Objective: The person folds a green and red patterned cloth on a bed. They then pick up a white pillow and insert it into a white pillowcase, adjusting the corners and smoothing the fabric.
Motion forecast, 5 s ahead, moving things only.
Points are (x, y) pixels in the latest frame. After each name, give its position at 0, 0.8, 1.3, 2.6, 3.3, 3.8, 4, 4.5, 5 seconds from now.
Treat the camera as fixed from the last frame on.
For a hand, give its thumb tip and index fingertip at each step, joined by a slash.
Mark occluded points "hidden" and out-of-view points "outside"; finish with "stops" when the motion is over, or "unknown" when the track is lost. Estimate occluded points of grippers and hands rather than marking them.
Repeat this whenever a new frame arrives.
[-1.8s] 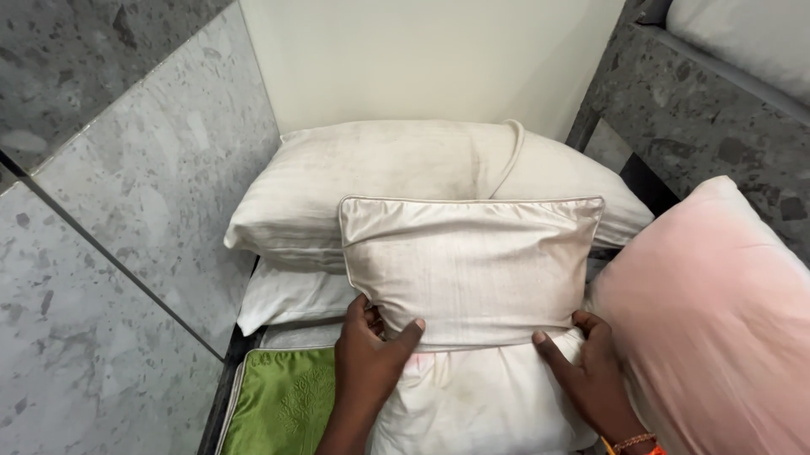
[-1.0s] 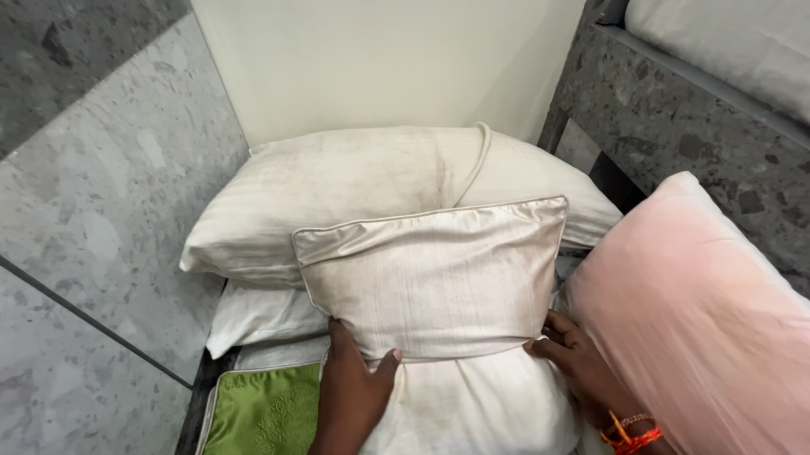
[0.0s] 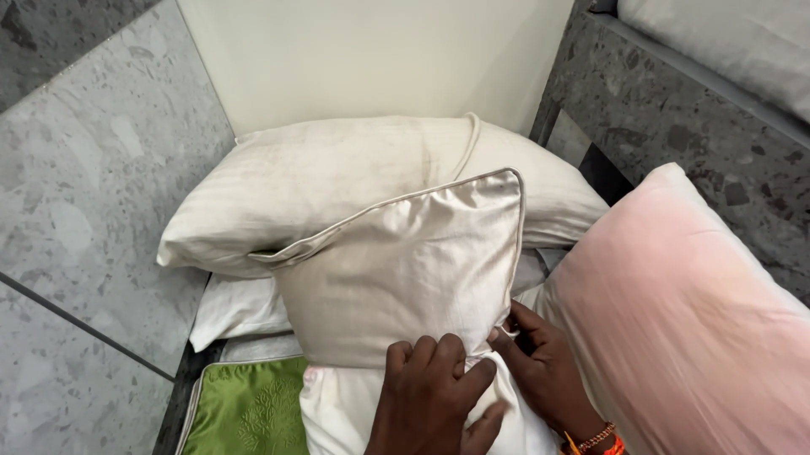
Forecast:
white pillow with pink band: (428, 407) (423, 407) (423, 404) (428, 398) (428, 393) (429, 386) stops
left hand: (499, 414)/(484, 379) (486, 424)/(478, 404) (486, 409)/(479, 400) (381, 370)/(345, 369) (411, 380)/(407, 362) (421, 388)/(368, 341) (422, 390)/(354, 338) (416, 372)/(349, 335) (411, 358)/(338, 337)
right hand: (491, 335)/(487, 304) (526, 296)/(518, 290) (507, 315)/(508, 308) (468, 351)/(506, 326) (426, 398)/(423, 373) (426, 382)/(450, 324) (422, 386)/(459, 324) (422, 369)/(472, 323) (437, 350)/(479, 327)

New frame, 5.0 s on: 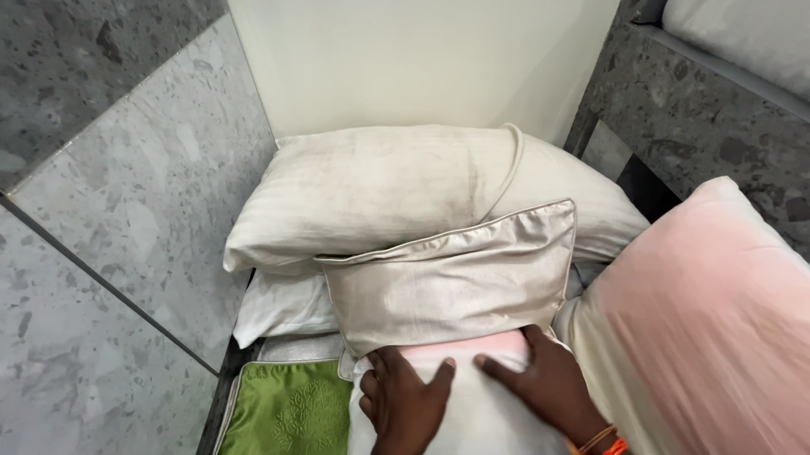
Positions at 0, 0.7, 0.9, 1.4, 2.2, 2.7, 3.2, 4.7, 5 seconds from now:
cream satin pillowcase with green and red side: (451, 284) (452, 286) (455, 284) (454, 284) (457, 267) (456, 267) (458, 259) (457, 272) (451, 269)
left hand: (454, 367)/(379, 344) (449, 366)/(388, 357) (434, 355)/(389, 350) (399, 350)/(403, 358) (425, 365)/(376, 320) (416, 348)/(397, 329) (402, 339)/(394, 334) (411, 340)/(377, 349) (401, 337)/(388, 349)
right hand: (480, 361)/(520, 338) (495, 363)/(534, 343) (497, 356)/(523, 318) (543, 335)/(533, 329) (513, 349)/(531, 318) (522, 343)/(522, 325) (544, 332)/(526, 316) (541, 340)/(541, 318) (533, 343)/(527, 315)

